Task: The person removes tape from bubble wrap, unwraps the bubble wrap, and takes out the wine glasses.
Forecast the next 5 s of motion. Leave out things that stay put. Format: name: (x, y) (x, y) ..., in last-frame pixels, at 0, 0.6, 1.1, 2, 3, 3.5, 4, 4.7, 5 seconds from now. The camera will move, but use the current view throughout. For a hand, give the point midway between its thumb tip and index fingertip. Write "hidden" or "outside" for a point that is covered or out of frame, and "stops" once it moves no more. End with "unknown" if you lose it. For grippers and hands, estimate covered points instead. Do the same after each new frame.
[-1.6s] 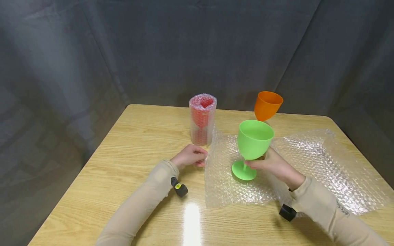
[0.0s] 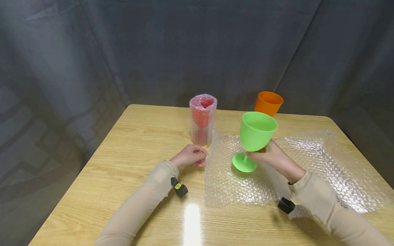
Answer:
green plastic wine glass: (254, 139) (253, 137) (252, 135) (251, 133) (252, 129) (251, 126) (251, 124) stops
right hand: (249, 149) (248, 147) (247, 145) (247, 142) (247, 138) (246, 134) (246, 133) stops

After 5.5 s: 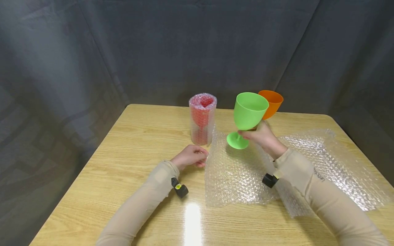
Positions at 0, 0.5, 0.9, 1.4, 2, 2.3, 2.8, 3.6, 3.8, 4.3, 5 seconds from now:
green plastic wine glass: (247, 118) (247, 117) (247, 116) (246, 115) (245, 115) (245, 114) (246, 113) (244, 112) stops
right hand: (244, 128) (244, 126) (244, 125) (244, 123) (242, 122) (242, 122) (242, 121) (242, 119) stops

